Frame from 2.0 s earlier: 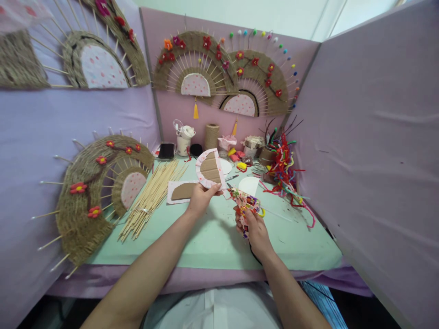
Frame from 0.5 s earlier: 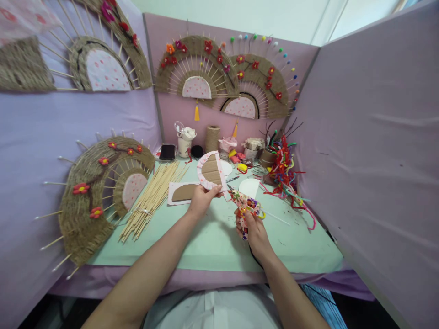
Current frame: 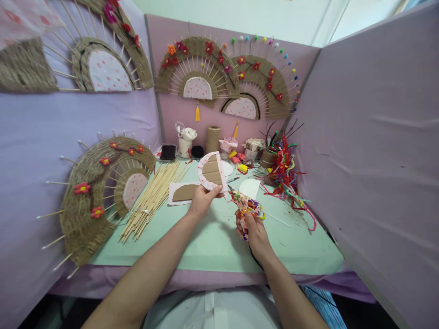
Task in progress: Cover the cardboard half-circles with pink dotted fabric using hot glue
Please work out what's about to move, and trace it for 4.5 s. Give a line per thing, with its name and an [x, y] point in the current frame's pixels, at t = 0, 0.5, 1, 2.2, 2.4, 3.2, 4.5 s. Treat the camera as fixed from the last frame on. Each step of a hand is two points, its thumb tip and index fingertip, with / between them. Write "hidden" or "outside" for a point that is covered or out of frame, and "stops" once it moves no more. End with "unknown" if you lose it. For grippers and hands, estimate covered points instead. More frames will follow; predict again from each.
cardboard half-circle with folded pink fabric edge: [212, 172] [212, 172] [210, 171] [213, 172] [212, 172] [213, 172] [201, 167]
floral hot glue gun: [246, 209] [246, 209] [246, 209] [247, 210] [246, 209] [247, 209] [300, 226]
left hand: [223, 186]/[221, 186] [222, 186]/[221, 186] [221, 184]/[218, 183] [221, 185]/[218, 183] [221, 184]/[218, 183] [220, 184]/[218, 183] [211, 177]/[207, 178]
right hand: [245, 210]/[236, 215] [245, 211]/[236, 215] [245, 210]/[236, 215] [245, 211]/[235, 215] [245, 211]/[235, 215] [245, 210]/[235, 212] [224, 195]/[223, 196]

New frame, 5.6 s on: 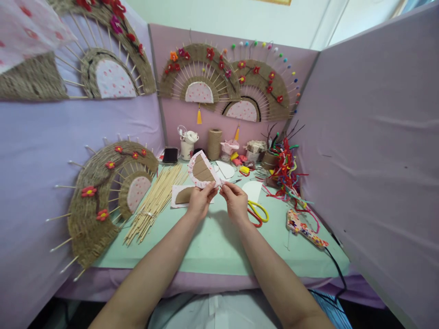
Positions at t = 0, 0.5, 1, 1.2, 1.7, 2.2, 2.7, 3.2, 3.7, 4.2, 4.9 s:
left hand: [216, 182]/[212, 181] [216, 183]/[214, 185] [216, 183]/[214, 184] [216, 184]/[214, 184] [214, 184]/[213, 184] [217, 184]/[215, 185] [216, 184]/[213, 186] [210, 180]/[210, 182] [217, 183]/[214, 184] [221, 188]/[217, 194] [215, 183]/[212, 186]
right hand: [223, 186]/[224, 182] [220, 189]/[217, 186] [230, 184]/[229, 183] [225, 187]/[223, 184] [229, 186]/[226, 180] [226, 186]/[225, 186] [222, 189]/[221, 191] [231, 184]/[231, 186] [227, 187]/[228, 185] [226, 187]/[235, 188] [247, 186]/[245, 187]

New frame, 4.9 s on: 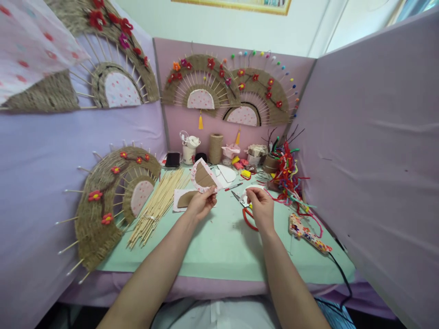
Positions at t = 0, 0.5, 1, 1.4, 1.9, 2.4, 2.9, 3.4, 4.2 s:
cardboard half-circle with folded pink fabric edge: [204, 176] [212, 178] [220, 183] [219, 182] [219, 183] [222, 185] [237, 200] [236, 197] [233, 204]
small pink fabric scrap: [246, 196] [314, 248] [300, 224] [266, 200] [304, 232] hidden hidden hidden hidden
left hand: [215, 187]/[213, 189] [224, 193]/[220, 193] [229, 201]/[224, 202] [227, 199]/[223, 201] [228, 200]/[223, 202] [230, 202]/[226, 203] [234, 217]/[233, 214] [229, 197]/[227, 196] [227, 196]/[219, 206]
right hand: [248, 190]/[246, 191] [319, 254]/[312, 253] [310, 225]/[302, 218] [276, 207]/[270, 205] [311, 233]/[304, 228] [353, 254]/[351, 257] [246, 190]/[246, 189] [247, 192]/[247, 191] [247, 191]/[243, 195]

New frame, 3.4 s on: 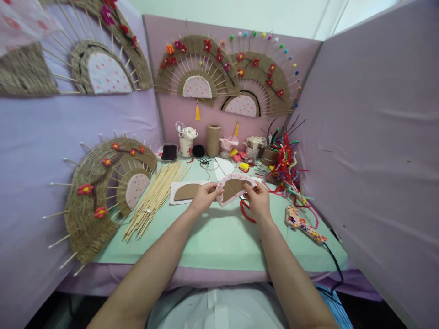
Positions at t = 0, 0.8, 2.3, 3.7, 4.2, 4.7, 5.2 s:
cardboard half-circle on untrimmed fabric: [187, 192] [187, 192] [187, 192] [197, 190] [215, 187] [239, 177] [192, 175]
left hand: [226, 189]/[225, 189] [224, 189]/[217, 198] [222, 188]/[216, 195] [193, 190]/[191, 180] [208, 184]/[209, 184] [217, 187]/[213, 193] [198, 173]/[196, 167]
right hand: [245, 184]/[245, 183] [245, 184]/[241, 187] [243, 184]/[239, 189] [239, 191]/[248, 182] [224, 200]/[229, 182] [245, 184]/[246, 177] [231, 202]/[230, 201]

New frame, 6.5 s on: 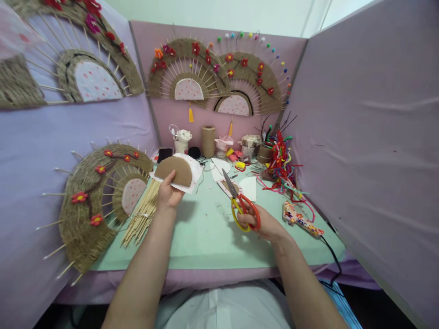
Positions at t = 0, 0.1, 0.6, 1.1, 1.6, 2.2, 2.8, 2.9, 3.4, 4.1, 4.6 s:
cardboard half-circle on untrimmed fabric: [176, 172] [175, 172] [176, 171] [185, 175] stops
red and yellow scissors: [239, 203] [230, 201] [210, 209] [213, 210] [215, 209] stops
left hand: [176, 171]/[175, 163] [175, 172]/[174, 163] [177, 173]/[176, 163] [189, 176]/[185, 167] [193, 177]/[189, 169] [194, 177]/[190, 170] [195, 178]/[190, 170] [195, 178]/[190, 170] [194, 177]/[190, 169] [189, 175]/[187, 167] [190, 176]/[190, 168]
right hand: [238, 216]/[236, 211] [226, 215]/[226, 207] [220, 212]/[209, 207] [215, 211]/[211, 209] [217, 207]/[214, 211] [217, 205]/[215, 212] [218, 205]/[216, 212] [218, 205]/[216, 212] [217, 205]/[216, 212] [215, 208]/[218, 215] [215, 209]/[218, 216]

